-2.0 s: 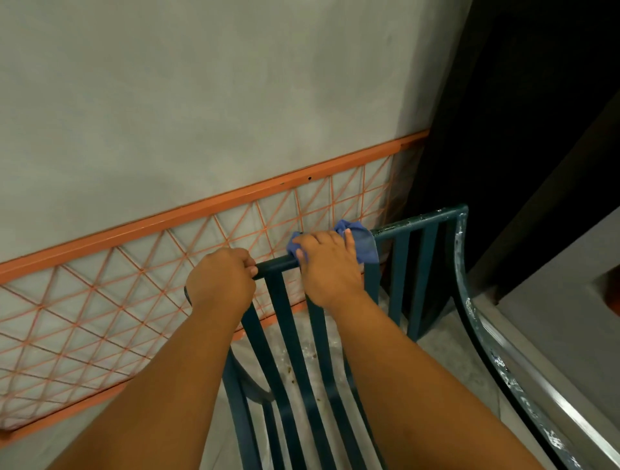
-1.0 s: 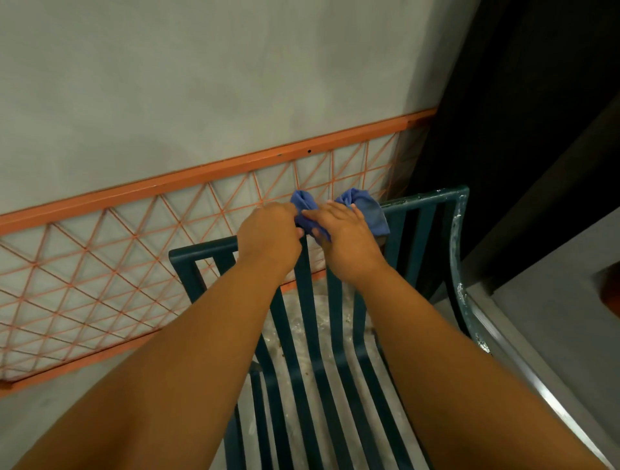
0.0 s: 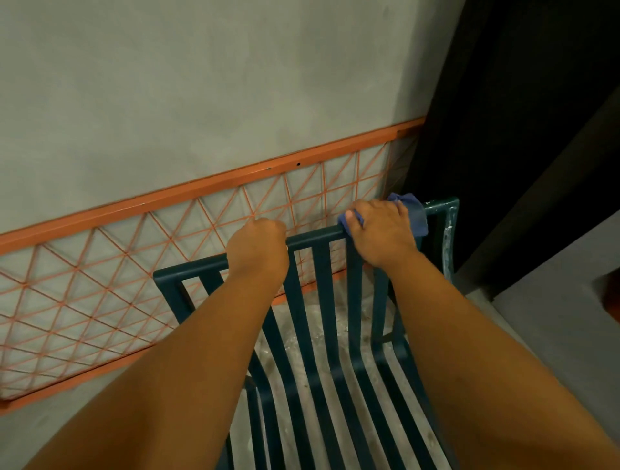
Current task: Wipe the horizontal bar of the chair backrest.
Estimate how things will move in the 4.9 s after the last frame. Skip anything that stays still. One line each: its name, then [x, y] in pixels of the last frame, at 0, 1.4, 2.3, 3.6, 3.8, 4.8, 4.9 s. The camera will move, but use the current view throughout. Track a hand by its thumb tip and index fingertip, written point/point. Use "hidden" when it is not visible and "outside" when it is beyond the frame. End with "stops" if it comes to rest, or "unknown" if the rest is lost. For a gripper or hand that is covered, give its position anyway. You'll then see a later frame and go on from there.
blue cleaning cloth: [401, 213] [406, 212] [416, 207] [436, 192] [422, 216] [422, 204] [422, 204]
left hand: [270, 242]/[276, 242] [271, 242]/[277, 239] [346, 220]/[341, 222] stops
right hand: [352, 212]/[353, 215] [359, 207]/[357, 209] [376, 221]/[372, 202] [407, 192]/[412, 203] [407, 194]/[419, 215] [428, 198]/[420, 194] [434, 192]/[427, 188]

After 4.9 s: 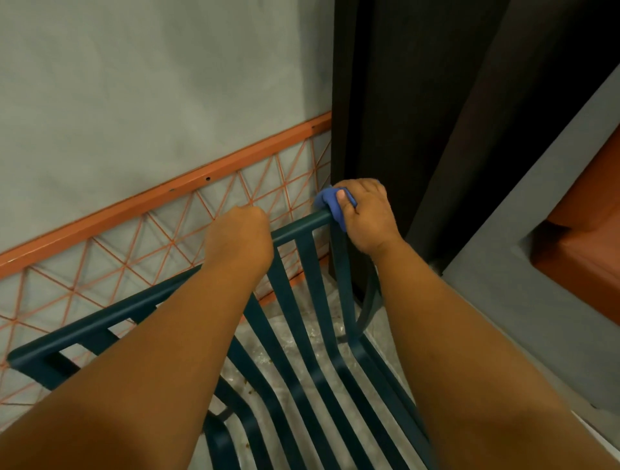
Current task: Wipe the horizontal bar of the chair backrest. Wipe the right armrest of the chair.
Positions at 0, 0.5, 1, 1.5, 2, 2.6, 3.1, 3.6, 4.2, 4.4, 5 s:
blue cleaning cloth: [335, 204] [344, 198] [384, 199] [359, 192] [371, 209] [370, 243] [373, 241] [373, 236] [379, 239] [375, 262] [389, 256]
left hand: [254, 242]/[254, 236] [253, 240]/[253, 240] [254, 240]/[252, 240] [342, 212]/[338, 201] [342, 203]/[341, 199] [342, 204]/[341, 197] [343, 204]/[341, 199] [342, 204]/[339, 196] [343, 204]/[339, 196] [343, 203]/[339, 195] [362, 245]/[389, 213]
right hand: [343, 190]/[337, 185] [349, 171]/[348, 178] [400, 181]/[389, 183] [362, 196]/[375, 169] [358, 222]/[379, 199] [378, 234]/[377, 233] [381, 205]/[369, 210] [363, 244]/[382, 228] [362, 263]/[389, 235] [375, 258]/[384, 253] [371, 282]/[388, 240]

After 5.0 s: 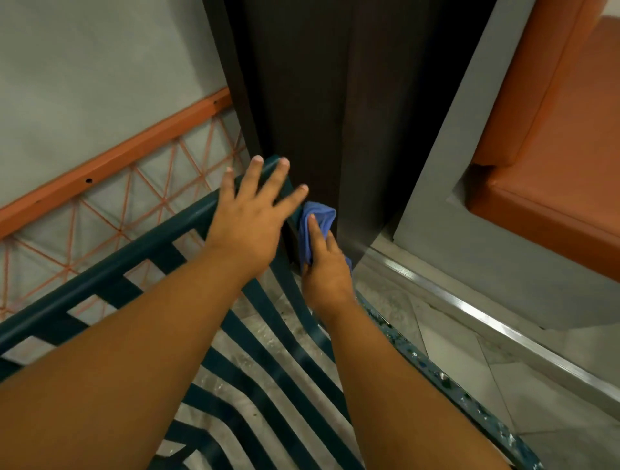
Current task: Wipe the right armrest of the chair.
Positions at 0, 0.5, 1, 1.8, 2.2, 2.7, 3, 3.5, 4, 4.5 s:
blue cleaning cloth: [318, 227] [344, 269] [349, 274] [367, 298] [370, 296] [361, 291] [351, 284] [372, 295] [391, 318] [401, 340]
left hand: [281, 220]/[302, 177] [283, 238]/[312, 199] [286, 246]/[316, 205] [331, 277]/[334, 242] [328, 279]/[334, 243] [319, 286]/[335, 246] [312, 294]/[336, 248] [312, 295]/[340, 250] [342, 336]/[371, 288] [335, 339]/[371, 288]
right hand: [305, 260]/[313, 210] [330, 301]/[337, 256] [339, 291]/[354, 262] [361, 305]/[374, 280] [361, 300]/[368, 285] [348, 294]/[361, 290] [342, 280]/[346, 280] [357, 315]/[365, 289] [374, 343]/[383, 304] [390, 374]/[392, 330]

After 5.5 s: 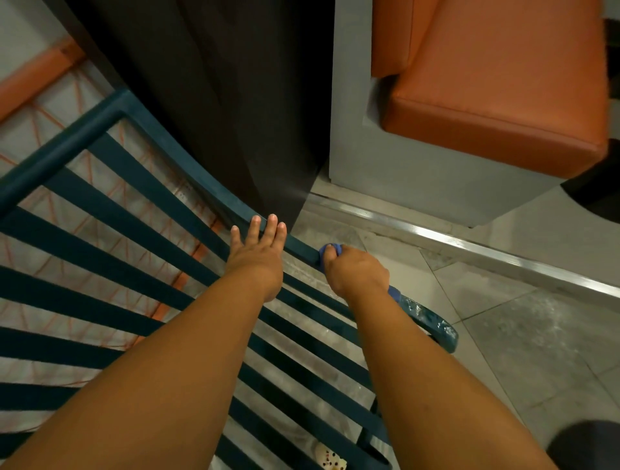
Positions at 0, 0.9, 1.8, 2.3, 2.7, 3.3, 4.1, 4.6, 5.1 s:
blue cleaning cloth: [333, 255] [350, 257] [361, 263] [366, 268] [362, 266] [358, 281] [369, 290] [370, 271] [371, 276]
left hand: [253, 278]/[280, 218] [257, 279]/[282, 220] [298, 291]/[329, 237] [294, 294]/[330, 239] [294, 294]/[330, 240] [297, 296]/[331, 241] [299, 298]/[334, 244] [299, 302]/[335, 245] [299, 296]/[334, 242]
right hand: [331, 244]/[337, 258] [338, 267]/[343, 246] [360, 273]/[361, 267] [363, 270]/[371, 283] [359, 279]/[364, 275] [361, 307]/[360, 275] [366, 270]/[366, 289] [364, 274]/[368, 286] [361, 293]/[377, 284]

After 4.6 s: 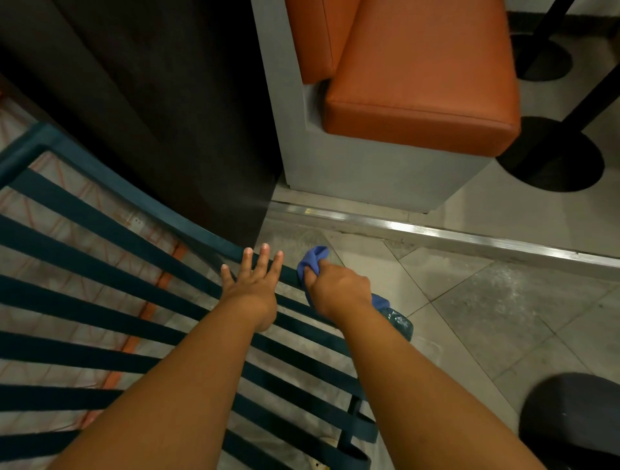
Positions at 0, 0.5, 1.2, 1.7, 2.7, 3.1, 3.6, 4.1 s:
blue cleaning cloth: [316, 266] [316, 270] [349, 273] [357, 277] [379, 285] [372, 284] [391, 295] [400, 309]
left hand: [251, 307]/[280, 246] [250, 301]/[278, 243] [289, 316]/[326, 258] [296, 322]/[330, 260] [343, 285]/[338, 257] [343, 285]/[338, 259] [365, 292]/[365, 260] [365, 289]/[366, 261]
right hand: [309, 269]/[317, 280] [307, 288]/[324, 277] [342, 278]/[350, 288] [352, 286]/[359, 294] [377, 299]/[372, 311] [369, 293]/[366, 307] [381, 311]/[376, 305] [380, 325]/[384, 304]

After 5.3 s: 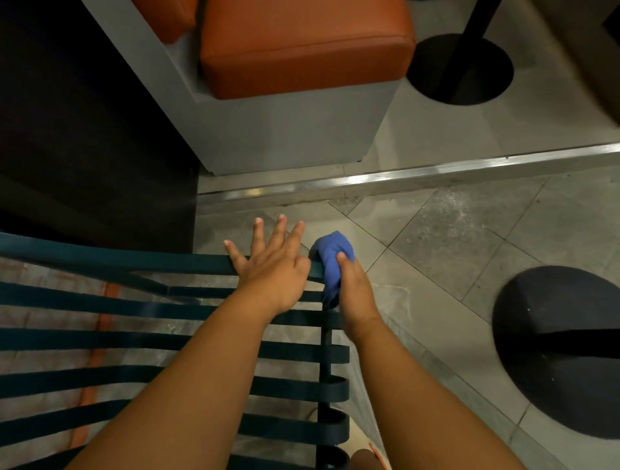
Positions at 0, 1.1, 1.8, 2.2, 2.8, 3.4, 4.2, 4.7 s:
blue cleaning cloth: [332, 260] [335, 275] [330, 264] [347, 284] [342, 285] [340, 253] [268, 271] [246, 241]
left hand: [300, 249]/[301, 214] [298, 249]/[301, 211] [300, 248]/[303, 210] [299, 247]/[304, 211] [299, 247]/[303, 211] [301, 248]/[304, 212] [183, 378]/[189, 338] [8, 341]/[13, 293]
right hand: [340, 250]/[325, 256] [325, 256]/[312, 267] [332, 261]/[325, 269] [351, 285]/[333, 283] [343, 279]/[333, 295] [325, 261]/[321, 269] [271, 260]/[269, 264] [235, 269]/[239, 241]

